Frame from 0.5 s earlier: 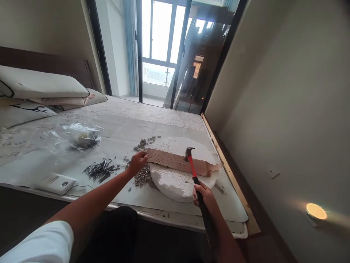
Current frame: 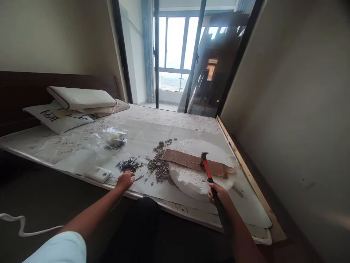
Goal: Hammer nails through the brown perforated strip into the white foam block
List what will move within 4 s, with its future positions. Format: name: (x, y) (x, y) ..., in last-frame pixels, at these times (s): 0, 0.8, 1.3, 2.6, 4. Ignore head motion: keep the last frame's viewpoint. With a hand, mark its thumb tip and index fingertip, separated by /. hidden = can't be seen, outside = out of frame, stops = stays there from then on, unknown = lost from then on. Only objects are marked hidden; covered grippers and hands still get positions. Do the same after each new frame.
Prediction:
red and black claw hammer: (210, 179) (219, 174) (222, 171) (221, 169) (216, 167)
steel nail: hidden (140, 173) (190, 155) (204, 157) (199, 156)
left hand: (133, 178)/(134, 177) (139, 174)/(141, 174) (193, 155)/(191, 160) (206, 157)/(201, 162) (201, 157)/(197, 158)
right hand: (208, 183)/(206, 182) (216, 177)/(213, 174) (220, 173)/(219, 175) (220, 172)/(217, 172) (215, 171)/(214, 173)

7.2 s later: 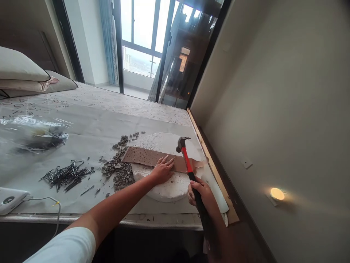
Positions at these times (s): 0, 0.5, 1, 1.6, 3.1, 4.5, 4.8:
red and black claw hammer: (191, 175) (189, 177) (188, 176) (190, 176) (187, 179) (198, 179) (201, 177)
steel nail: (87, 190) (87, 190) (87, 190) (87, 190) (87, 190) (126, 166) (179, 157)
left hand: (174, 173)/(176, 163) (173, 171)/(176, 164) (172, 172)/(176, 164) (171, 172)/(175, 163) (165, 165)/(169, 163) (122, 165)/(121, 166) (172, 155)/(165, 161)
right hand: (190, 181)/(187, 180) (190, 183)/(186, 180) (187, 183)/(184, 180) (187, 184)/(183, 178) (187, 187)/(183, 182) (197, 185)/(196, 185) (200, 182)/(199, 184)

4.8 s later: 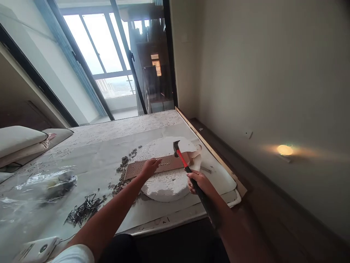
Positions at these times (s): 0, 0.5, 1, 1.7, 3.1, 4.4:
red and black claw hammer: (188, 169) (187, 167) (187, 168) (186, 168) (176, 173) (175, 173)
steel nail: (160, 159) (172, 156) (171, 156) (171, 156) (170, 161) (171, 164)
left hand: (161, 159)/(159, 166) (172, 156)/(170, 163) (170, 158)/(169, 161) (171, 157)/(170, 163) (173, 162)/(172, 166) (167, 170)/(164, 165)
right hand: (186, 174)/(188, 175) (186, 173)/(188, 174) (185, 173)/(189, 175) (185, 173)/(188, 175) (175, 179)/(176, 177) (174, 179)/(174, 176)

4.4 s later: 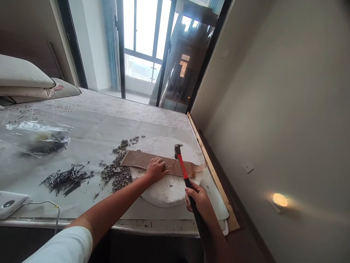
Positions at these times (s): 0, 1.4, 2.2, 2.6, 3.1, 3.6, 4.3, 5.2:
red and black claw hammer: (186, 180) (182, 182) (178, 188) (183, 190) (176, 190) (162, 201) (163, 184) (166, 181)
left hand: (168, 170)/(166, 165) (167, 173)/(165, 168) (167, 172)/(165, 169) (167, 172)/(165, 168) (161, 164)/(162, 161) (128, 167)/(131, 165) (138, 165)/(141, 164) (158, 179)/(160, 174)
right hand: (186, 187)/(182, 182) (177, 190)/(176, 185) (177, 195)/(177, 193) (181, 196)/(179, 191) (173, 199)/(170, 193) (166, 216)/(161, 198) (170, 190)/(164, 181) (175, 166)/(175, 168)

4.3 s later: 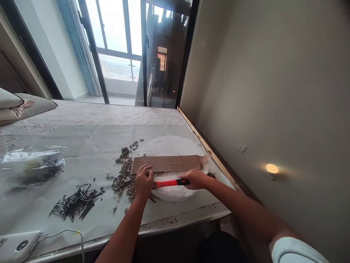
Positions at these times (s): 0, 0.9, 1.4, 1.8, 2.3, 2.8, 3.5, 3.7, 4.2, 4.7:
left hand: (151, 170)/(153, 168) (173, 178)/(173, 174) (174, 179)/(172, 172) (173, 178)/(171, 172) (173, 179)/(171, 171) (174, 176)/(170, 170) stops
right hand: (187, 186)/(178, 179) (184, 163)/(185, 165) (183, 165)/(182, 166) (180, 164)/(181, 163) unknown

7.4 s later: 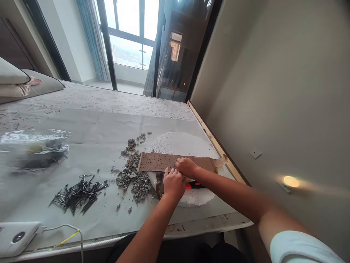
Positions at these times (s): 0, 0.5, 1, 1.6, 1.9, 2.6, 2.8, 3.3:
right hand: (180, 167)/(179, 168) (180, 167)/(179, 166) (178, 166)/(178, 165) (179, 165)/(179, 164) (179, 164)/(179, 164) (179, 166)/(178, 163) (181, 165)/(180, 164) (184, 160)/(181, 162)

